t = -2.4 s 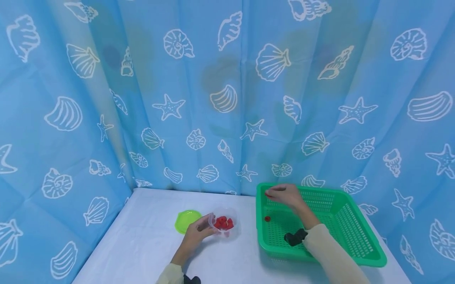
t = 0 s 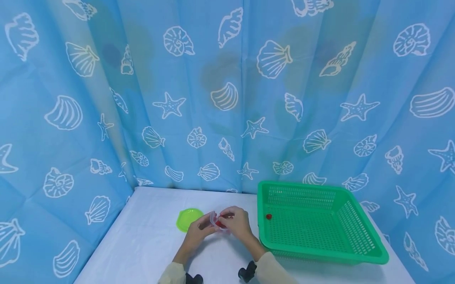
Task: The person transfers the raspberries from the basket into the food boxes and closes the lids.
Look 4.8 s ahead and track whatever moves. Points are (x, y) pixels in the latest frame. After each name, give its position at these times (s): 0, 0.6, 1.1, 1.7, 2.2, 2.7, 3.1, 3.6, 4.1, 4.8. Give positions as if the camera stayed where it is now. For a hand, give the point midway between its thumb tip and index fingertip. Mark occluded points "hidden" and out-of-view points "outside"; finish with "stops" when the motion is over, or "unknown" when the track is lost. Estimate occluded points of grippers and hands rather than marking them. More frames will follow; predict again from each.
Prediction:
right hand: (223, 212) (222, 216) (222, 217) (222, 206) (246, 187) (265, 189) (276, 205) (271, 212) (270, 211) (274, 207)

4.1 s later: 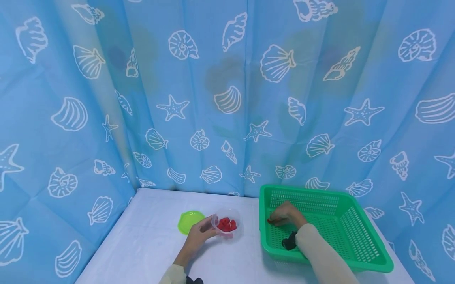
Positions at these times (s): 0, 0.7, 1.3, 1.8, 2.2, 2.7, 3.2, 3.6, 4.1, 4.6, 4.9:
red raspberry: (269, 221) (273, 216) (274, 211) (275, 199) (263, 194) (240, 198) (225, 212) (223, 220) stops
right hand: (272, 215) (276, 211) (275, 204) (277, 193) (265, 191) (244, 195) (229, 209) (227, 215) (229, 217) stops

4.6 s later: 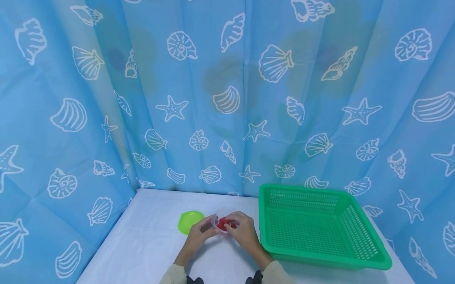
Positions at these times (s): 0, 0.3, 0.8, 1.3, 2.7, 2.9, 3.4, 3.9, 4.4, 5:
clear plastic food box: (225, 223) (225, 223) (226, 224) (225, 223) (219, 232) (216, 234) stops
lime green lid: (191, 222) (191, 222) (191, 222) (191, 222) (191, 222) (191, 222) (191, 222) (191, 222) (203, 221) (216, 218)
left hand: (222, 217) (222, 217) (222, 217) (222, 218) (215, 224) (212, 226) (210, 227) (189, 211) (191, 210) (203, 204)
right hand: (228, 218) (227, 219) (227, 219) (235, 210) (231, 220) (228, 221) (226, 223) (227, 219) (231, 214) (235, 207)

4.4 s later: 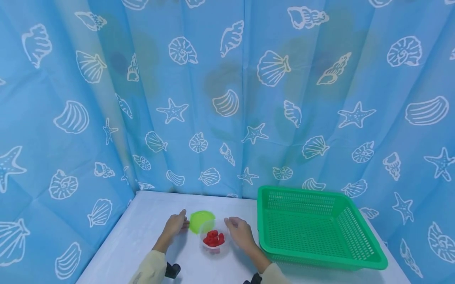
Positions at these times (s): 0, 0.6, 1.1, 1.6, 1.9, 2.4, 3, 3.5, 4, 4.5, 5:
lime green lid: (202, 222) (215, 220) (217, 220) (217, 220) (217, 220) (217, 220) (216, 220) (215, 216) (217, 211) (218, 208) (215, 216)
left hand: (190, 212) (202, 206) (201, 206) (201, 204) (201, 203) (201, 203) (200, 204) (200, 200) (201, 197) (206, 199) (207, 210)
right hand: (230, 215) (234, 208) (233, 212) (233, 213) (233, 215) (233, 215) (233, 213) (234, 206) (234, 202) (235, 205) (234, 207)

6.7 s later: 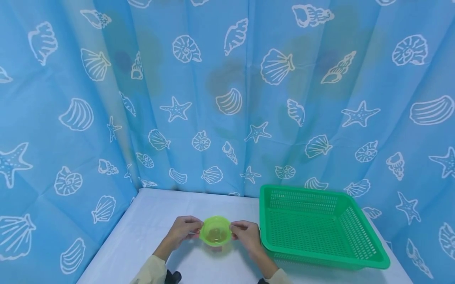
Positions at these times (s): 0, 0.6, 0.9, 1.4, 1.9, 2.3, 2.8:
clear plastic food box: (216, 236) (217, 236) (217, 231) (218, 227) stops
lime green lid: (215, 231) (216, 231) (216, 226) (217, 221) stops
left hand: (208, 220) (207, 218) (206, 214) (210, 214) stops

